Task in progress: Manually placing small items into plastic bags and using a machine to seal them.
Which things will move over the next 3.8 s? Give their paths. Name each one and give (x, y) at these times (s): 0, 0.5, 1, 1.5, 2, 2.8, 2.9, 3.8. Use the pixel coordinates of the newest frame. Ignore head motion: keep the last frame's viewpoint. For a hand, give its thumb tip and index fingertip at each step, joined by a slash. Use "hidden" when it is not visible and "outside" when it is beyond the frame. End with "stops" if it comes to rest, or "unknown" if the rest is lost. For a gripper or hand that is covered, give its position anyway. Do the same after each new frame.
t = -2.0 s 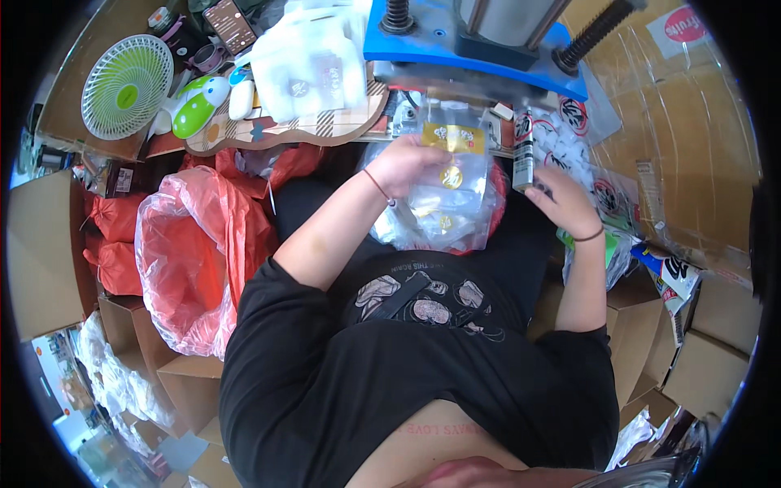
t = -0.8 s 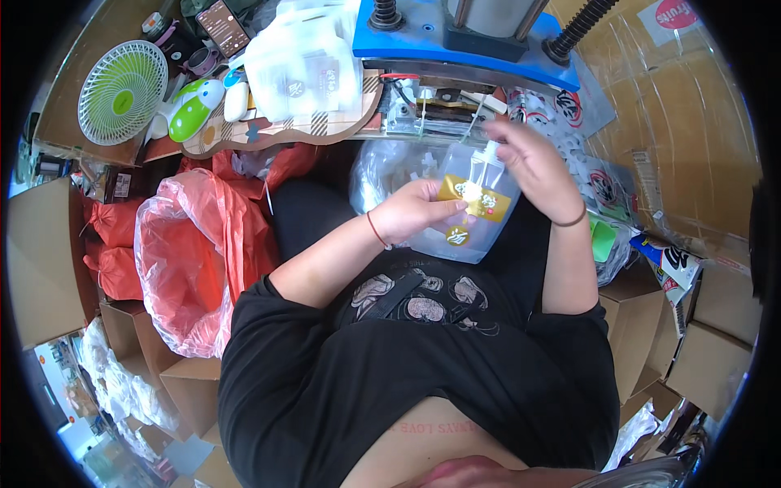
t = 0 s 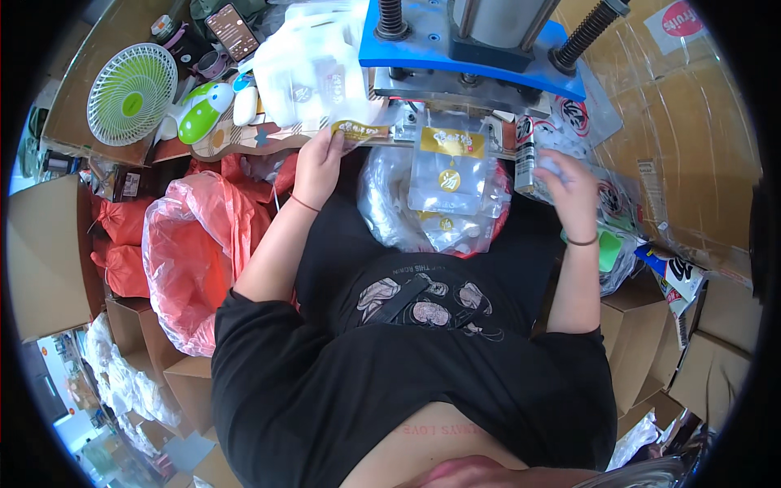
clear pouch with gold label: (359, 129) (463, 201) (451, 155) (452, 163) hidden hidden hidden hidden
clear pouch with gold label: hidden hidden (308, 84) (355, 141) (460, 201) (452, 163) (452, 163) hidden
clear pouch with gold label: hidden hidden hidden hidden (310, 87) (331, 102) (346, 128) (459, 164)
white plastic spout: (548, 163) (484, 153) hidden hidden hidden hidden hidden hidden
white plastic spout: hidden hidden hidden (537, 164) (479, 152) hidden hidden hidden
white plastic spout: hidden hidden hidden hidden hidden (556, 149) (559, 148) (461, 112)
left hand: (355, 147)/(351, 132) (445, 192)/(453, 191) (450, 152)/(457, 142) (358, 150)/(353, 123) (450, 204)/(455, 201) (360, 125)/(346, 111) (355, 137)/(347, 123) (454, 166)/(461, 162)
right hand: (533, 172)/(546, 155) (482, 156)/(488, 151) (531, 163)/(531, 160) (527, 173)/(532, 168) (471, 149)/(476, 143) (554, 153)/(558, 141) (559, 153)/(563, 142) (549, 182)/(554, 167)

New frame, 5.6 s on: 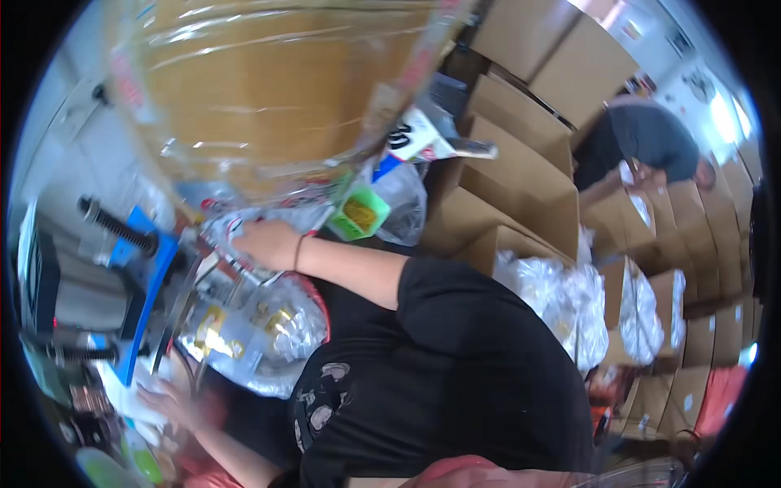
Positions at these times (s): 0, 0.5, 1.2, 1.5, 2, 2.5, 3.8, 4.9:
clear pouch with gold label: (140, 396) (167, 387) (273, 356) (252, 335) (236, 321) (236, 321) hidden hidden
clear pouch with gold label: hidden hidden (140, 391) (140, 391) (143, 390) (212, 361) (273, 361) (273, 342)
white plastic spout: hidden hidden (240, 323) (214, 302) hidden hidden hidden hidden
white plastic spout: hidden hidden hidden hidden (270, 228) (264, 238) (234, 309) hidden
left hand: (169, 380)/(149, 378) (185, 390)/(178, 382) (275, 352)/(283, 342) (253, 338)/(258, 328) (172, 370)/(145, 367) (227, 366)/(229, 358) (276, 352)/(287, 344) (268, 354)/(277, 347)
right hand: (252, 252)/(246, 249) (248, 239)/(245, 233) (229, 317)/(227, 313) (262, 254)/(253, 237) (274, 244)/(264, 235) (269, 241)/(255, 230) (241, 289)/(227, 293) (256, 238)/(246, 227)

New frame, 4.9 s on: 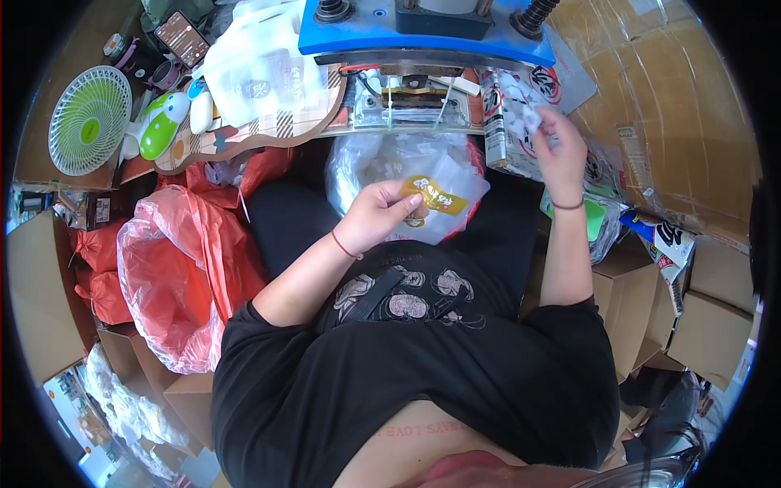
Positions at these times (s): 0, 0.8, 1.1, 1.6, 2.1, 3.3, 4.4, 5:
clear pouch with gold label: (437, 198) (432, 188) (419, 144) (416, 144) hidden hidden hidden hidden
clear pouch with gold label: (269, 81) (269, 81) (269, 81) (316, 116) (437, 183) (410, 152) hidden hidden
clear pouch with gold label: hidden hidden hidden hidden (263, 80) (313, 131) (425, 146) (418, 143)
clear pouch with gold label: hidden hidden hidden hidden hidden hidden (264, 78) (318, 118)
white plastic spout: (533, 120) (441, 125) hidden hidden hidden hidden hidden hidden
white plastic spout: hidden hidden hidden (515, 126) (456, 134) hidden hidden hidden
white plastic spout: hidden hidden hidden hidden hidden (523, 151) (422, 86) hidden
left hand: (418, 199)/(427, 202) (429, 193)/(440, 191) (403, 134)/(402, 131) (316, 140)/(312, 123) (426, 200)/(430, 195) (317, 149)/(314, 135) (421, 149)/(428, 148) (320, 133)/(321, 122)
right hand: (530, 129)/(533, 113) (530, 134)/(519, 112) (533, 139)/(532, 115) (518, 133)/(519, 119) (466, 147)/(467, 129) (519, 158)/(525, 130) (522, 134)/(519, 120) (524, 140)/(531, 126)

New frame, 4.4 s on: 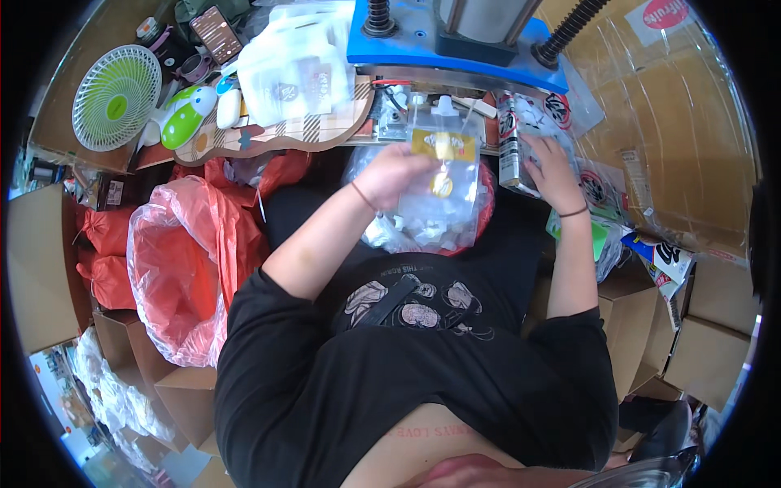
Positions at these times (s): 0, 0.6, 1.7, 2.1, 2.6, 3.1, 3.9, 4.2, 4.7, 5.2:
clear pouch with gold label: (297, 83) (344, 127) (474, 228) (440, 157) (436, 161) hidden hidden hidden hidden hidden
clear pouch with gold label: hidden hidden (295, 81) (295, 81) (357, 136) (451, 202) (438, 159) (438, 159) (438, 159) hidden
clear pouch with gold label: hidden hidden hidden hidden hidden (300, 86) (301, 95) (389, 152) (461, 217) (437, 149)
white plastic spout: hidden (543, 157) (496, 178) hidden hidden hidden hidden hidden hidden hidden
white plastic spout: hidden hidden hidden hidden (531, 160) (469, 155) hidden hidden hidden hidden
white plastic spout: hidden hidden hidden hidden hidden hidden (512, 175) (460, 172) (477, 167) (463, 143)
left hand: (439, 165)/(445, 165) (345, 142)/(345, 132) (471, 224)/(479, 228) (433, 146)/(435, 147) (346, 150)/(341, 129) (440, 207)/(445, 206) (343, 111)/(326, 90) (372, 170)/(373, 157) (453, 210)/(461, 208) (400, 127)/(388, 112)
right hand: (532, 157)/(531, 143) (535, 162)/(541, 149) (495, 168)/(496, 162) (529, 193)/(531, 182) (532, 166)/(531, 158) (475, 155)/(468, 145) (507, 176)/(509, 164) (470, 168)/(475, 160) (486, 154)/(480, 146) (525, 154)/(522, 137)

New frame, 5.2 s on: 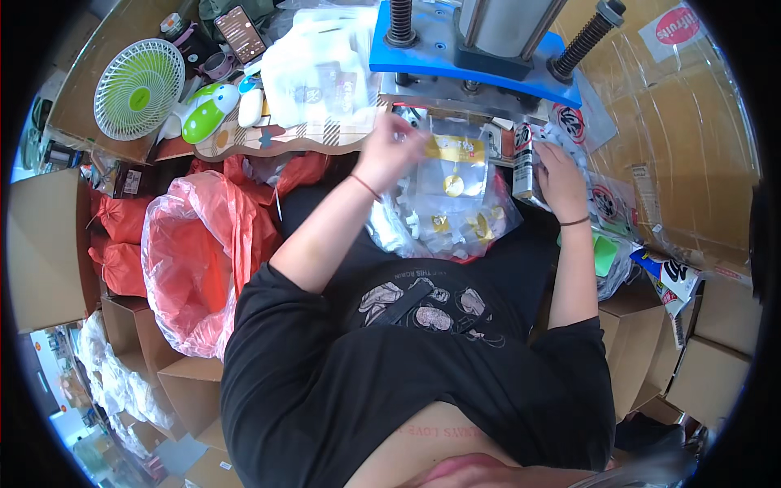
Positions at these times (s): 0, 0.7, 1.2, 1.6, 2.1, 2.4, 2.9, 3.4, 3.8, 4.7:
clear pouch with gold label: (317, 85) (450, 190) (462, 194) (454, 163) (454, 163) hidden hidden hidden hidden hidden
clear pouch with gold label: hidden hidden (315, 85) (319, 88) (432, 174) (469, 217) (455, 168) (455, 168) hidden hidden
clear pouch with gold label: hidden hidden hidden hidden hidden hidden (313, 86) (391, 147) (458, 211) (402, 202)
white plastic spout: (478, 153) (456, 117) hidden hidden hidden hidden hidden hidden hidden hidden
white plastic spout: hidden hidden hidden (558, 171) (473, 163) (486, 172) hidden hidden hidden hidden
white plastic spout: hidden hidden hidden hidden hidden hidden hidden (517, 162) (482, 170) hidden
left hand: (418, 134)/(407, 118) (427, 195)/(424, 196) (467, 203)/(474, 197) (370, 114)/(347, 92) (410, 179)/(414, 176) (460, 214)/(469, 210) (428, 139)/(425, 129) (377, 158)/(378, 149) (455, 201)/(462, 204) (390, 193)/(401, 197)
right hand: (540, 166)/(537, 148) (480, 148)/(479, 153) (551, 166)/(552, 151) (555, 178)/(558, 161) (478, 165)/(477, 158) (490, 164)/(487, 152) (546, 164)/(548, 143) (526, 165)/(525, 153) (484, 157)/(484, 151) (498, 230)/(503, 213)

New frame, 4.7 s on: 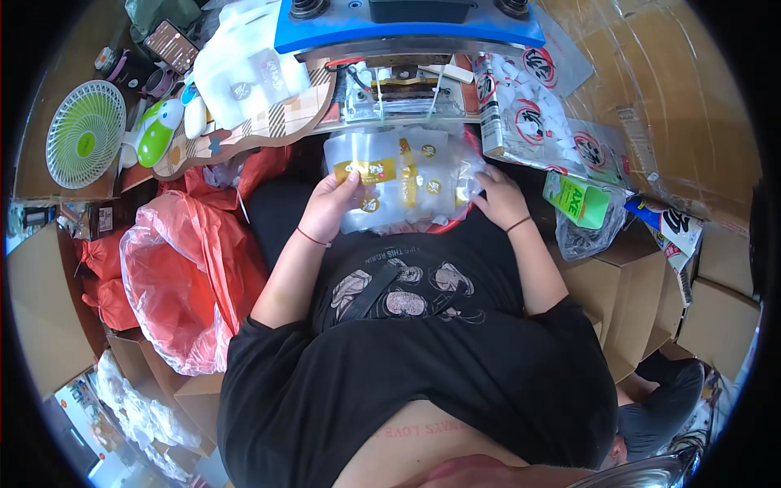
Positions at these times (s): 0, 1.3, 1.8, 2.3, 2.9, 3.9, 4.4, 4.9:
clear pouch with gold label: (366, 181) (392, 222) (392, 240) (419, 188) (431, 180) (410, 137) hidden hidden
clear pouch with gold label: (250, 81) (250, 81) (250, 81) (250, 81) (250, 81) (380, 137) (430, 179) (415, 134)
white plastic spout: hidden hidden hidden (505, 120) (440, 116) hidden hidden hidden
left hand: (352, 173)/(366, 174) (372, 226)/(372, 224) (370, 251)/(378, 241) (410, 193)/(413, 190) (436, 187)/(447, 177) (361, 159)/(368, 152) (433, 178)/(444, 172) (320, 102)/(304, 91)
right hand: (479, 191)/(482, 173) outside (557, 447)/(559, 461) (502, 126)/(499, 114) (503, 113)/(494, 97) (434, 128)/(430, 121) (502, 100)/(498, 84) (524, 113)/(524, 102)

